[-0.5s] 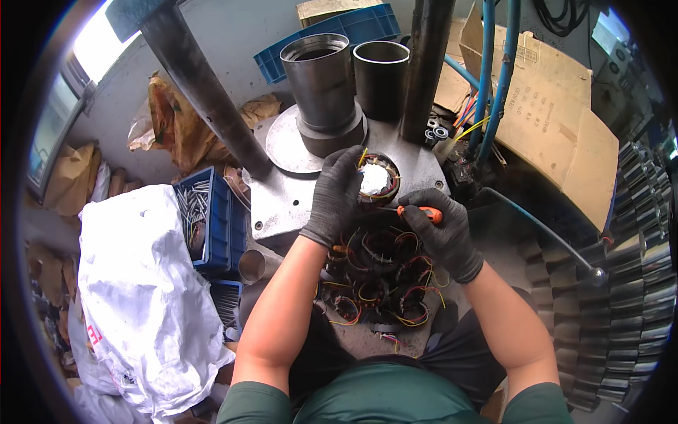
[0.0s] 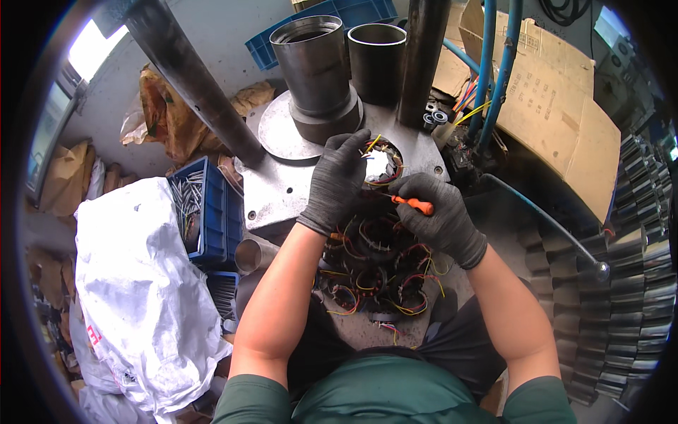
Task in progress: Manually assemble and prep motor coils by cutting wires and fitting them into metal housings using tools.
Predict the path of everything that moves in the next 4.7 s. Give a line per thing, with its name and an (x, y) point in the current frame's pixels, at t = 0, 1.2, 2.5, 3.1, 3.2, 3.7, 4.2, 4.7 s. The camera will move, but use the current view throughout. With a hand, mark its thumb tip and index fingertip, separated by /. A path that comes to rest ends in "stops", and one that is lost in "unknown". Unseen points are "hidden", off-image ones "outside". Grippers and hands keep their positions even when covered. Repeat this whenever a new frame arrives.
ring-shaped motor coil with colored wires: (377, 166) (386, 175) (362, 170) (366, 171) (367, 171) (374, 173) (366, 171) (372, 165)
orange-handled screwdriver: (404, 201) (413, 207) (415, 192) (424, 185) (425, 185) (412, 196) (424, 188) (418, 183)
left hand: (355, 162)/(364, 134) (369, 162)/(384, 141) (345, 162)/(339, 141) (351, 162)/(346, 138) (351, 163)/(348, 138) (355, 164)/(357, 139) (350, 162)/(347, 138) (351, 155)/(352, 130)
right hand: (402, 205)/(403, 194) (410, 217)/(408, 204) (418, 193)/(414, 189) (427, 186)/(426, 181) (429, 185)/(425, 181) (422, 187)/(415, 191) (429, 185)/(426, 181) (433, 171)/(424, 173)

